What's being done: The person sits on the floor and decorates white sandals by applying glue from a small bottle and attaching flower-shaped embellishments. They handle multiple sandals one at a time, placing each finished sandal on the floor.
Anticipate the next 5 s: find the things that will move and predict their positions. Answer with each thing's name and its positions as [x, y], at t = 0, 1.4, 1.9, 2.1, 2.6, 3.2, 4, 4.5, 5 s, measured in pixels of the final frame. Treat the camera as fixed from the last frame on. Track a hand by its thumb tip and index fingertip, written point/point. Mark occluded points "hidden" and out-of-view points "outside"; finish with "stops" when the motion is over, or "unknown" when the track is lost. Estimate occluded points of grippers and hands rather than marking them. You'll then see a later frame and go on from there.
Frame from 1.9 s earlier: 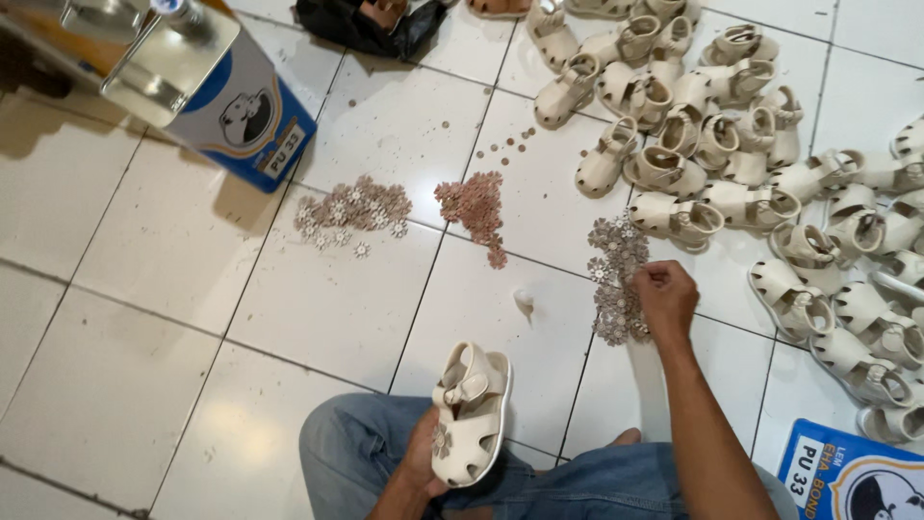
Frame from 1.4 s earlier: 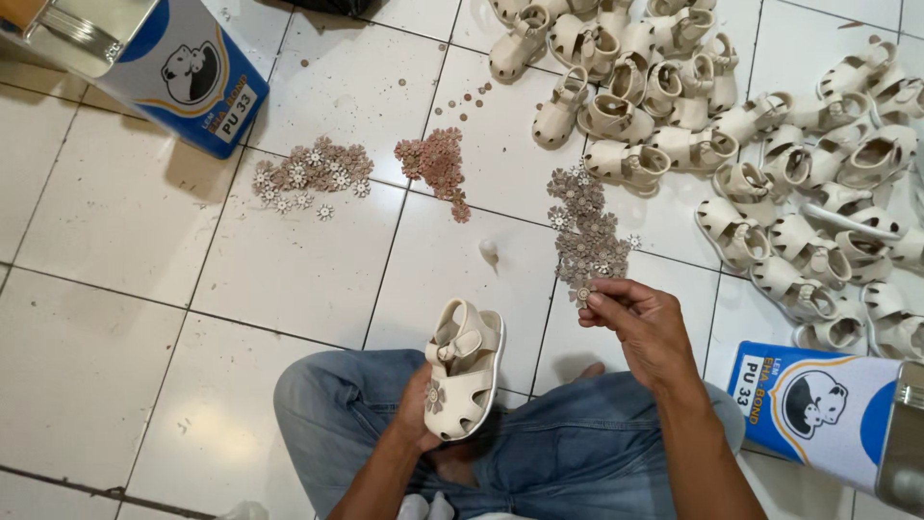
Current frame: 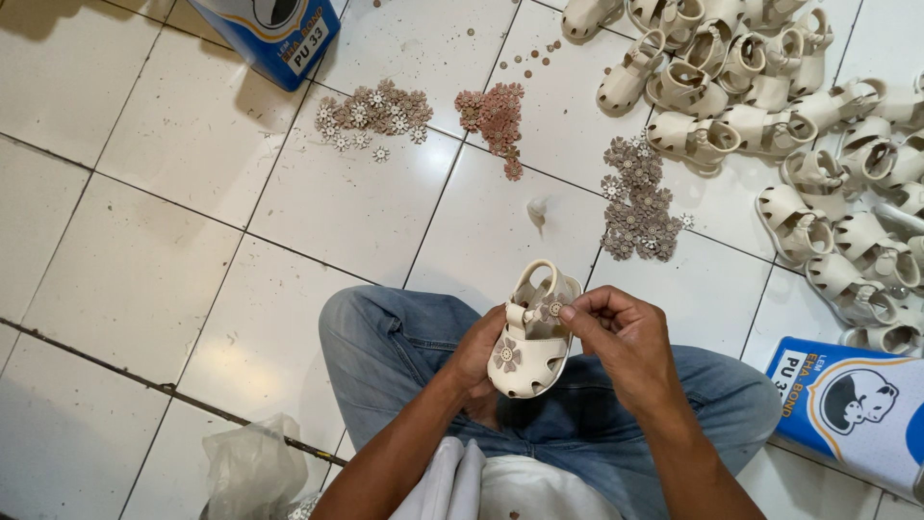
white toddler sandal: [533, 332] [528, 374] [524, 387] [531, 390] [527, 392] [524, 381] [520, 389] stops
taupe flower embellishment: [553, 308] [570, 365] [572, 382] [569, 385] [569, 389] [563, 384] [561, 396] stops
left hand: [518, 306]/[545, 311] [526, 334]/[549, 340] [536, 346]/[555, 358] [540, 349]/[557, 365] [540, 352]/[552, 369] [538, 341]/[553, 353] [533, 350]/[547, 363] [536, 352]/[545, 369] [535, 351]/[544, 371]
right hand: [566, 312]/[568, 317] [591, 374]/[568, 335] [583, 393]/[557, 365] [575, 397]/[566, 385] [574, 404]/[564, 389] [564, 392]/[551, 380] [589, 409]/[550, 377] [577, 411]/[553, 393] [570, 407]/[552, 396]

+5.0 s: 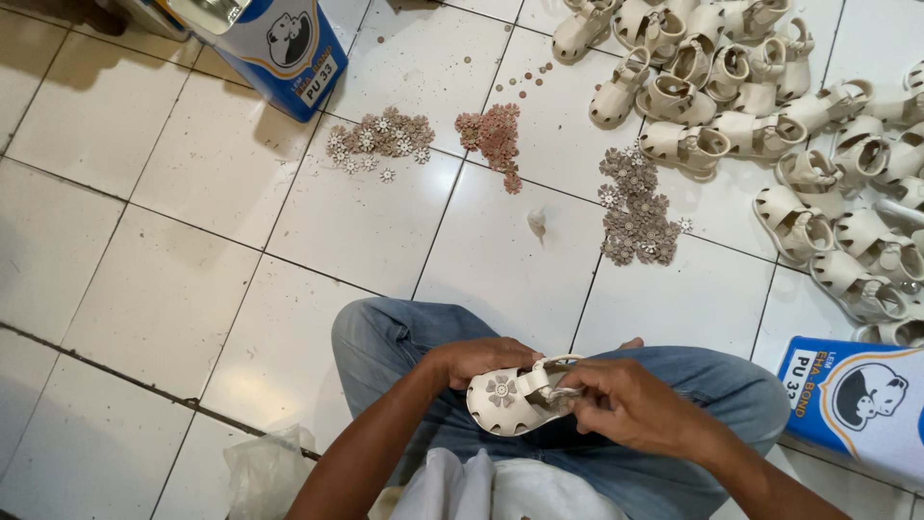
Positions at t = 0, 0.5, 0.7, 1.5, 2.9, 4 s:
white toddler sandal: [523, 396] [510, 391] [511, 371] [487, 300] [447, 245] [326, 257]
white toddler sandal: [793, 224] [793, 224] [793, 224] [793, 224] [808, 220] [547, 341]
left hand: [539, 355]/[550, 377] [537, 339]/[558, 390] [518, 316]/[555, 353] [456, 276]/[506, 275] [416, 221]/[427, 227] [533, 278]/[583, 305]
right hand: [572, 407]/[555, 397] [553, 401]/[543, 387] [572, 363]/[550, 339] [513, 370]/[513, 335] [768, 241]/[827, 216] [602, 331]/[592, 309]

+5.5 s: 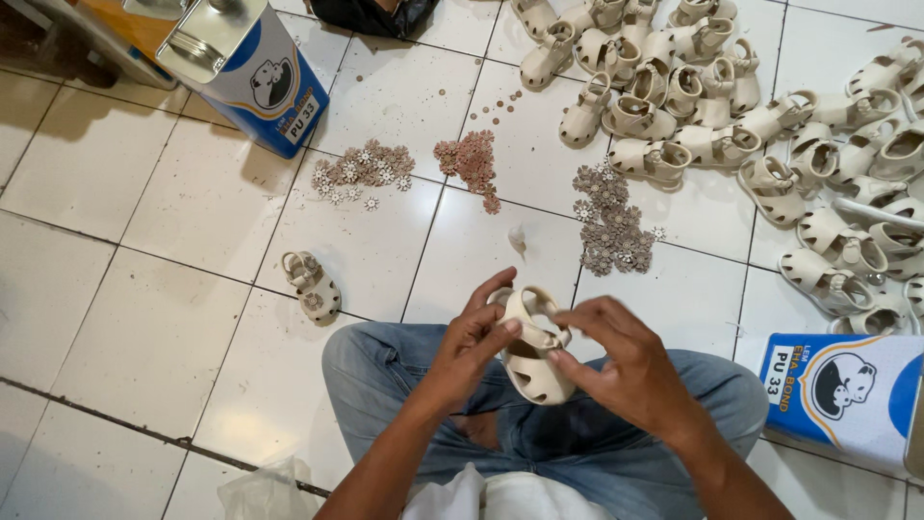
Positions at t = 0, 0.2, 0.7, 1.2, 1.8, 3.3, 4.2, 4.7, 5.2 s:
white toddler sandal: [534, 347] [535, 339] [525, 323] [558, 318] [551, 330] [566, 359] [504, 349] [499, 346] [438, 289]
left hand: [514, 324]/[524, 334] [517, 316]/[528, 320] [524, 314]/[534, 316] [532, 303]/[547, 310] [541, 316]/[552, 312] [534, 355]/[543, 356] [482, 300]/[540, 310] [474, 311]/[517, 318] [408, 284]/[471, 292]
right hand: [556, 360]/[561, 324] [534, 347]/[550, 317] [544, 317]/[549, 303] [598, 307]/[599, 302] [572, 341]/[580, 329] [567, 385]/[569, 363] [537, 361]/[525, 329] [513, 371]/[509, 345] [500, 239]/[518, 214]

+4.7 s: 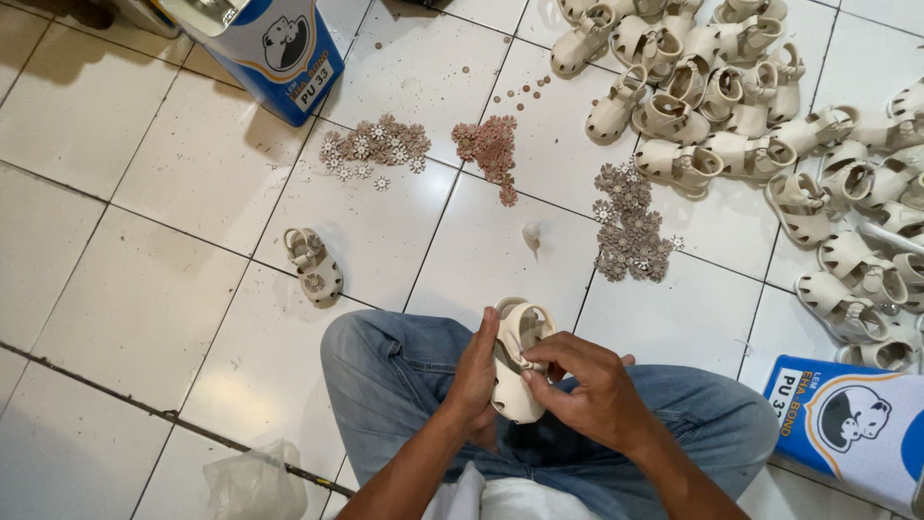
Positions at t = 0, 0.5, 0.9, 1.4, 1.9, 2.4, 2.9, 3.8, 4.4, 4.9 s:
white toddler sandal: [521, 361] [461, 308] [472, 291] [491, 304] [488, 301] [503, 295] [507, 294] [511, 295] stops
small white glue bottle: [531, 237] [535, 233] [590, 275] [638, 365] [637, 376] [619, 380] stops
left hand: [485, 310]/[527, 319] [418, 275]/[483, 288] [430, 260]/[495, 275] [451, 272]/[504, 272] [449, 273]/[498, 272] [455, 269]/[496, 260] [462, 268]/[512, 264] [465, 268]/[510, 264] stops
right hand: [524, 379]/[522, 352] [515, 234]/[536, 209] [578, 283]/[585, 274] [640, 373]/[643, 347] [639, 380]/[647, 356] [616, 384]/[628, 359] stops

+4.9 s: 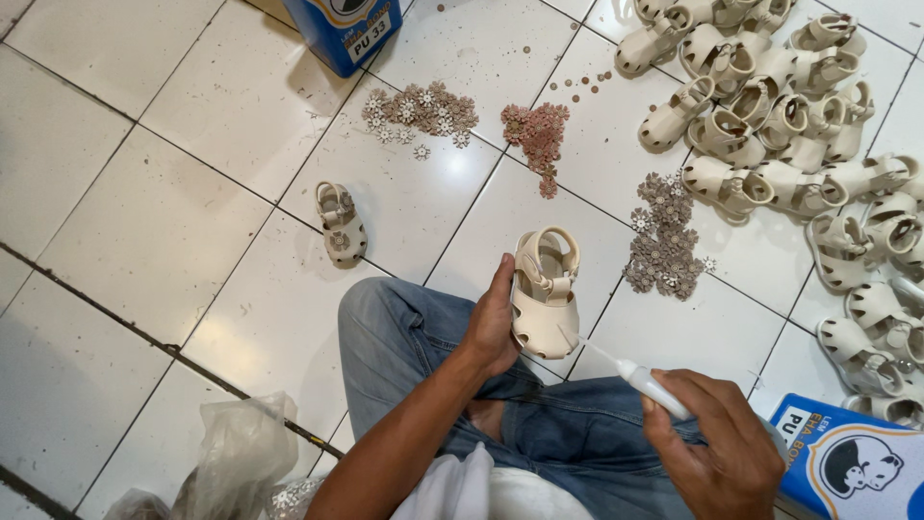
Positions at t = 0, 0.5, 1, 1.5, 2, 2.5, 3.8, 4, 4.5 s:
white toddler sandal: [546, 293] [545, 293] [542, 289] [539, 291] [542, 294] [533, 291] [491, 280] [491, 280] [522, 290]
small white glue bottle: [653, 389] [656, 387] [656, 389] [648, 390] [647, 389] [648, 390] [594, 232] stops
left hand: [506, 260]/[544, 264] [506, 258]/[548, 261] [503, 256]/[542, 258] [501, 257]/[541, 260] [505, 259]/[544, 262] [496, 257]/[543, 263] [459, 246]/[509, 262] [458, 247]/[508, 261] [487, 255]/[537, 269]
right hand: [650, 397]/[666, 372] [651, 400]/[667, 375] [650, 400]/[668, 373] [641, 402]/[653, 378] [643, 401]/[657, 375] [647, 401]/[661, 376] [627, 228]/[649, 211] [649, 221]/[655, 213] [686, 275]/[678, 269]

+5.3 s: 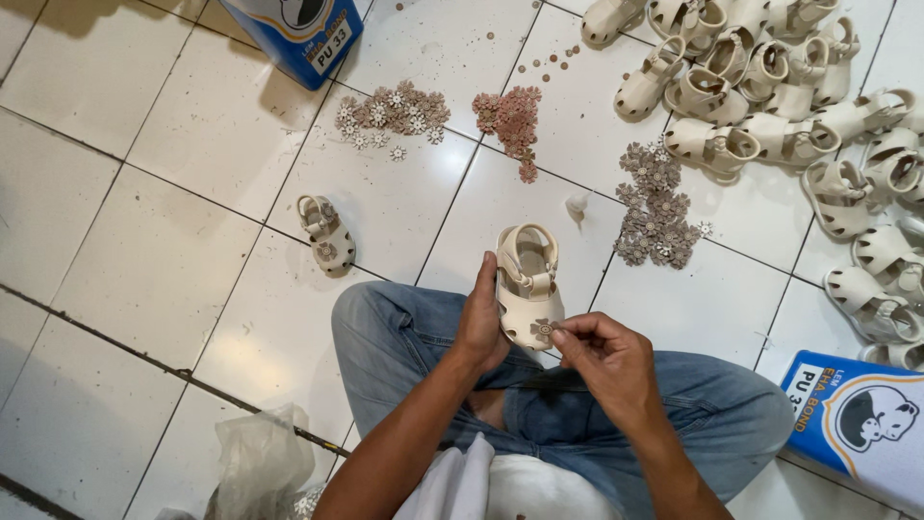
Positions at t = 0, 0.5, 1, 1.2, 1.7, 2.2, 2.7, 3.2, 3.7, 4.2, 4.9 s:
white toddler sandal: [528, 286] [531, 292] [531, 292] [532, 293] [534, 298] [552, 322] [549, 336] [552, 342] [555, 338] [563, 329] [536, 296]
taupe flower embellishment: [544, 331] [546, 324] [547, 325] [547, 326] [546, 330] [553, 351] [539, 363] [537, 374] [547, 368] [557, 366] hidden
left hand: [486, 259]/[530, 258] [487, 263]/[532, 261] [488, 263]/[529, 259] [489, 264]/[529, 261] [498, 262]/[539, 265] [533, 272]/[566, 296] [539, 284]/[568, 312] [544, 290]/[570, 320] [541, 288]/[566, 315] [543, 280]/[568, 304] [494, 266]/[502, 264]
right hand: [558, 336]/[556, 332] [559, 331]/[560, 331] [558, 331]/[560, 332] [558, 330]/[561, 332] [568, 334]/[570, 345] [557, 355]/[556, 358] [545, 369]/[539, 373] [544, 374]/[537, 377] [542, 364]/[538, 370] [555, 362]/[549, 368] [529, 333]/[557, 305]

